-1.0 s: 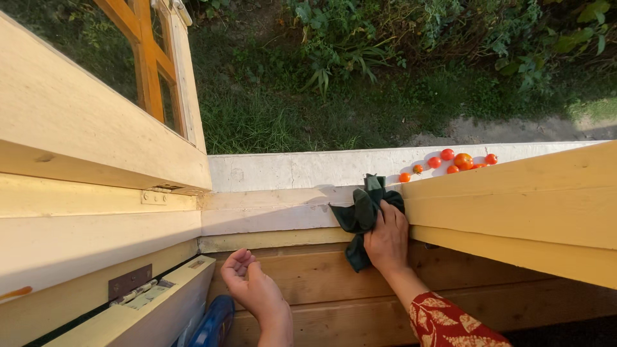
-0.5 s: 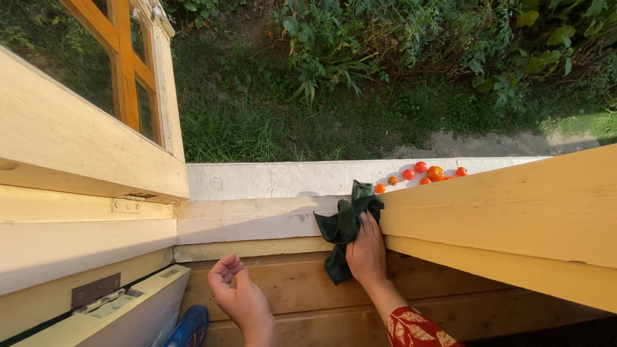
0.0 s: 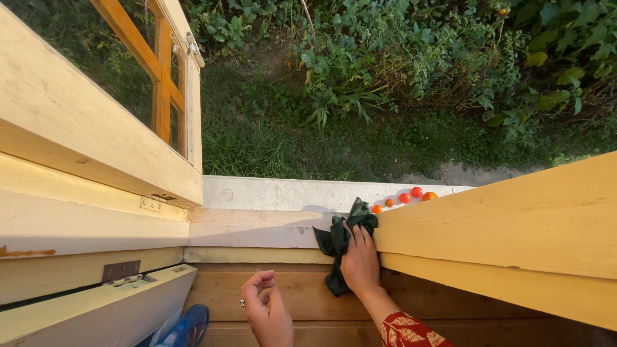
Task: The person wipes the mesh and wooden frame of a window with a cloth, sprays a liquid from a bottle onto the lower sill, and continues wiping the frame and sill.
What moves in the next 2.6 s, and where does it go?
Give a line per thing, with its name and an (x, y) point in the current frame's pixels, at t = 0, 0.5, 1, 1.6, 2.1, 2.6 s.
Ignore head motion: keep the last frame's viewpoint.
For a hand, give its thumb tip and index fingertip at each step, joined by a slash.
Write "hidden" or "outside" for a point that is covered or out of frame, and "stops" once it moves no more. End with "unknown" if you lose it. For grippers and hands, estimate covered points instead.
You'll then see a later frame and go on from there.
dark green cloth: (343, 238) (332, 231) (303, 253) (245, 268) (227, 264) (316, 272)
left hand: (274, 290)/(270, 274) (253, 299)/(248, 284) (228, 308)/(221, 294) (232, 310)/(227, 296) (223, 315)/(218, 302) (289, 296)/(294, 286)
right hand: (344, 247)/(343, 220) (328, 233)/(332, 217) (306, 270)/(297, 248) (251, 276)/(241, 260) (228, 278)/(225, 259) (307, 295)/(307, 267)

